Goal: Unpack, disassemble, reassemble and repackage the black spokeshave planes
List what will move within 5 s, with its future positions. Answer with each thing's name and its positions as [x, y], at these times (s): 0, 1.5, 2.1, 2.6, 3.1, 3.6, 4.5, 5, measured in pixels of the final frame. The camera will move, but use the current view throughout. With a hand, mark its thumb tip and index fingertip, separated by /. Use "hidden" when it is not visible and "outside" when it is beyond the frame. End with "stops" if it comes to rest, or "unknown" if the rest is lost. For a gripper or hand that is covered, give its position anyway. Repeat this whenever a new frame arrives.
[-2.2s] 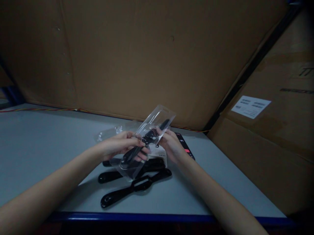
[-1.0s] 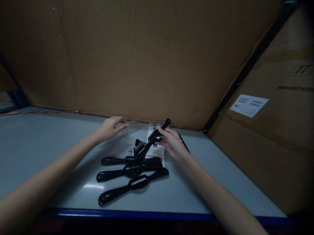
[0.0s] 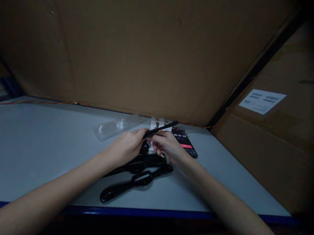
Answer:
black spokeshave plane: [151, 133] [141, 132] [141, 133] [141, 133] [141, 133] [140, 134] [139, 129] [133, 128]
black blade cap: hidden hidden hidden hidden hidden hidden [141, 131] [148, 132]
left hand: [145, 142]/[150, 136] [144, 139]/[144, 140] [144, 140]/[143, 141] [143, 140]/[143, 141] [143, 140]/[142, 140] [141, 141]/[141, 140] [139, 135]/[139, 135] [136, 132]/[135, 132]
right hand: [148, 139]/[151, 142] [156, 137]/[146, 135] [158, 137]/[146, 134] [156, 137]/[146, 136] [152, 139]/[146, 139] [150, 139]/[144, 140] [142, 137]/[144, 135] [151, 133]/[153, 137]

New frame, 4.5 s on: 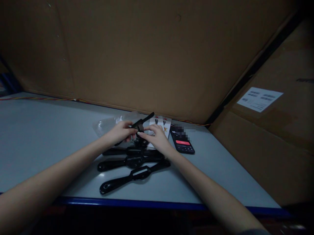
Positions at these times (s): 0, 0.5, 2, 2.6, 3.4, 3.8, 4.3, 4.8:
black spokeshave plane: [138, 125] [132, 124] [130, 130] [141, 130] [140, 132] stops
black blade cap: [140, 128] [147, 129] [152, 134] [152, 128] [157, 131] [156, 133] [153, 132] [149, 135]
left hand: [138, 131]/[138, 131] [135, 128]/[134, 129] [133, 128]/[131, 131] [144, 134]/[143, 137] [144, 134]/[144, 138] [145, 137]/[145, 141] [146, 138]/[143, 140] [144, 135]/[142, 140]
right hand: [140, 133]/[143, 131] [149, 130]/[151, 133] [147, 137]/[152, 134] [146, 132]/[151, 126] [153, 124]/[160, 122] [152, 127]/[154, 125] [152, 127]/[153, 128] [149, 129]/[154, 128]

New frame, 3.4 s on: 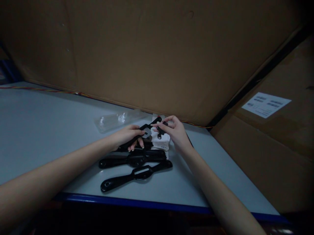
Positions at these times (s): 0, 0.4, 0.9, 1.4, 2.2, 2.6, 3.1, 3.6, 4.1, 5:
black spokeshave plane: [144, 130] [144, 131] [145, 132] [144, 132] [144, 129] [144, 129] [135, 122] [133, 120] [141, 129] [144, 130]
black blade cap: [161, 130] [159, 132] [157, 131] [153, 133] [146, 127] [146, 128] [137, 121] [135, 119] [143, 128] hidden
left hand: [148, 133]/[147, 136] [149, 135]/[147, 139] [149, 136]/[146, 138] [147, 133]/[145, 138] [146, 129]/[144, 136] [146, 127]/[145, 137] [139, 123]/[137, 126] [137, 122]/[135, 124] [145, 132]/[143, 134] [147, 131]/[145, 136]
right hand: [158, 123]/[164, 121] [156, 126]/[158, 124] [156, 126]/[157, 127] [153, 127]/[158, 126] [150, 129]/[151, 125] [147, 133]/[146, 128] [149, 134]/[148, 133] [140, 139]/[140, 138] [153, 126]/[151, 124] [148, 132]/[148, 133]

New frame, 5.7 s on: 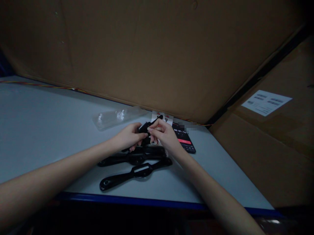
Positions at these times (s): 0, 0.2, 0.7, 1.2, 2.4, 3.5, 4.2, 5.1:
left hand: [149, 135]/[147, 133] [150, 136]/[147, 133] [149, 133]/[146, 133] [152, 140]/[151, 138] [151, 139]/[150, 136] [150, 136]/[147, 133] stops

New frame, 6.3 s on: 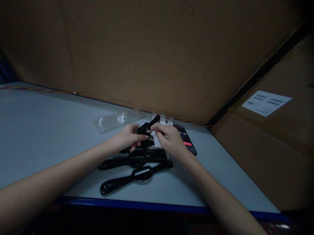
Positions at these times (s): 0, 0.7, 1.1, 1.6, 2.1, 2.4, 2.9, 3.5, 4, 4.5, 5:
black spokeshave plane: [144, 130] [144, 131] [145, 131] [146, 126] [158, 129] [157, 129] [158, 127] [153, 124] [152, 121] [141, 117] [140, 119]
clear plastic blister pack: [121, 117] [121, 117] [121, 117] [121, 117] [121, 117] [126, 116] [139, 92] [154, 119] [155, 120] [141, 120] [140, 122]
yellow and white backing card: [164, 121] [164, 121] [164, 121] [164, 121] [164, 121] [164, 121] [164, 121] [164, 121] [164, 121] [161, 131] [170, 127]
left hand: [149, 137]/[145, 135] [149, 138]/[145, 135] [150, 139]/[147, 135] [151, 136]/[148, 129] [142, 121]/[138, 113] [126, 125]/[122, 112] [130, 105]/[128, 101] [150, 137]/[150, 130] [150, 132]/[148, 131] [142, 123]/[139, 111] [141, 128]/[139, 112]
right hand: [157, 132]/[148, 133] [155, 133]/[147, 130] [150, 135]/[150, 134] [153, 126]/[156, 125] [169, 119]/[164, 122] [170, 118]/[167, 123] [172, 115]/[169, 122] [165, 118]/[162, 116] [178, 112]/[174, 106] [158, 136]/[168, 133] [171, 124]/[177, 114]

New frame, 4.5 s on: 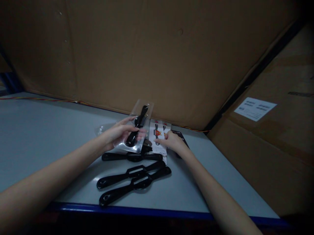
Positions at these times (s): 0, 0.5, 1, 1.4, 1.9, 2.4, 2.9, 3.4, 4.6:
black spokeshave plane: [139, 124] [138, 126] [140, 123] [137, 133] [129, 144] [123, 149] [122, 150] [130, 154] [128, 160]
clear plastic blister pack: [137, 127] [136, 128] [139, 124] [137, 133] [126, 145] [121, 151] [120, 152] [126, 156] [122, 165]
yellow and white backing card: [159, 137] [167, 133] [170, 115] [189, 125] [199, 139] [211, 150] [204, 150] [186, 152] [158, 129]
left hand: [139, 130]/[137, 119] [138, 134]/[137, 119] [139, 135]/[141, 115] [134, 140]/[142, 122] [117, 150]/[137, 135] [110, 152]/[133, 139] [108, 154]/[132, 142] [118, 158]/[142, 143] [139, 156]/[152, 134]
right hand: [156, 142]/[166, 139] [168, 130]/[174, 120] [179, 122]/[174, 114] [190, 113]/[191, 115] [186, 126]/[181, 120] [179, 143]/[176, 138] [177, 145]/[175, 143] [166, 145]/[163, 134] [186, 114]/[192, 104]

